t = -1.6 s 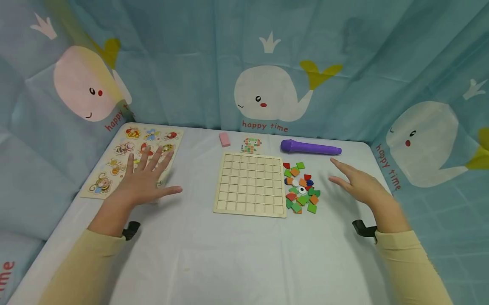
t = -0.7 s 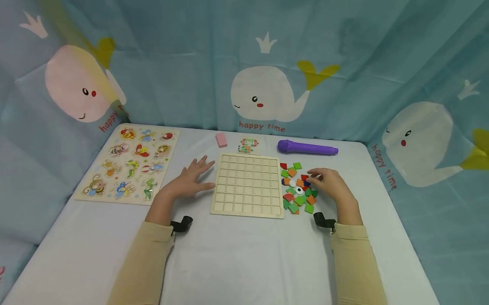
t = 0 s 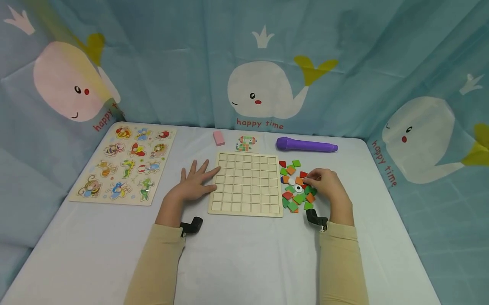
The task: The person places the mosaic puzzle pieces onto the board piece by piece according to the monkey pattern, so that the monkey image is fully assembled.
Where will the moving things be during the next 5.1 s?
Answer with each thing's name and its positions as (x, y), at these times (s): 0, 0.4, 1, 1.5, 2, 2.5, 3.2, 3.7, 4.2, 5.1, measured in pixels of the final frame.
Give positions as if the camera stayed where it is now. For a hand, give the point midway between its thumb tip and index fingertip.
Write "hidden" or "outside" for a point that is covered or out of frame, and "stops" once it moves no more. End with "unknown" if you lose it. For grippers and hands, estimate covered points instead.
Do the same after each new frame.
blue semicircle tile: (305, 180) (306, 180) (296, 167) (275, 175) (271, 174) stops
orange square tile: (286, 179) (286, 179) (286, 179) hidden hidden hidden (286, 179) (286, 178) (276, 172) (264, 173)
right hand: (302, 181) (304, 179) (291, 167) (272, 172) (266, 174) (274, 170) (282, 181) (284, 178) (274, 169) (259, 171)

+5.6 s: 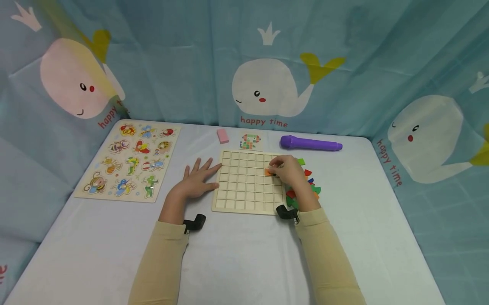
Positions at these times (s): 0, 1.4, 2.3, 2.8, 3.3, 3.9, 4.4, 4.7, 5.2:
red quarter-circle tile: (290, 194) (291, 188) (279, 166) (270, 162) stops
right hand: (264, 168) (287, 190) (274, 166) (266, 162) (264, 164) (273, 162) (282, 161) stops

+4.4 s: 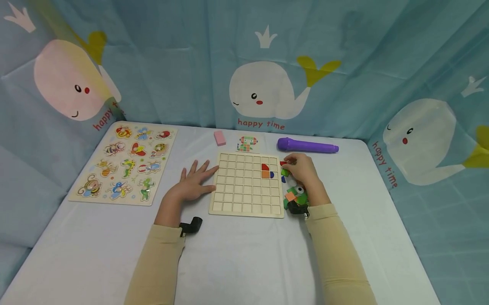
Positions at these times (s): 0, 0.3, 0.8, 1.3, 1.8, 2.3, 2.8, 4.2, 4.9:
red quarter-circle tile: (283, 163) (283, 163) (284, 161) (276, 165) (267, 175) (266, 180) stops
right hand: (279, 163) (278, 164) (280, 161) (271, 164) (265, 175) (262, 179) (260, 181) (288, 177) (289, 191)

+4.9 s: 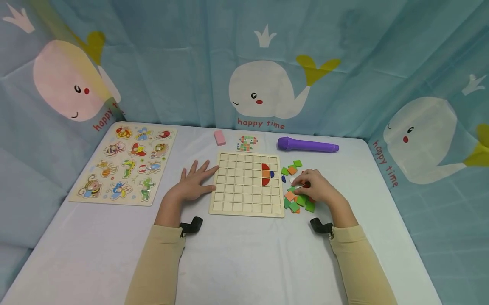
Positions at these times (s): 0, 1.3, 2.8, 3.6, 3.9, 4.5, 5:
green square tile: (293, 189) (272, 174) (257, 182) stops
white round eye tile: (300, 189) (300, 189) (300, 189) (300, 189) (300, 189) (298, 187) (285, 178)
right hand: (289, 190) (268, 174) (260, 178) (287, 177) (295, 183) (295, 187) (281, 176)

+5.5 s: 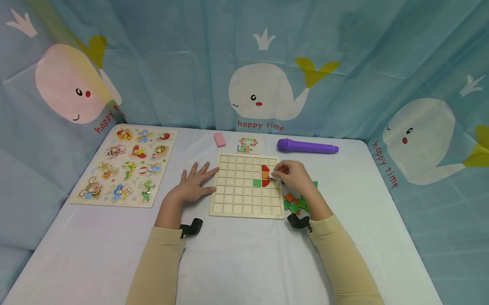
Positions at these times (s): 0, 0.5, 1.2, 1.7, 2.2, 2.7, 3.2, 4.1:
white round eye tile: (273, 175) (263, 174) (256, 175) stops
right hand: (269, 174) (258, 173) (251, 174) (251, 175) (269, 165) (291, 162) (294, 165) (284, 163)

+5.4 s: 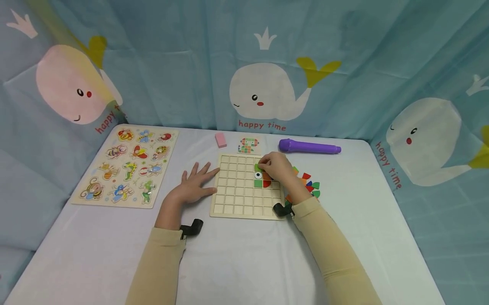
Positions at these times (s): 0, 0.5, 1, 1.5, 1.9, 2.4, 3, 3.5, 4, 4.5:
light green square tile: hidden hidden hidden (293, 170) (294, 169) (293, 169) (280, 164) (263, 164) (252, 165) (250, 168)
right hand: (253, 165) (264, 164) (281, 168) (291, 169) (291, 170) (290, 170) (276, 163) (259, 162) (248, 163) (244, 166)

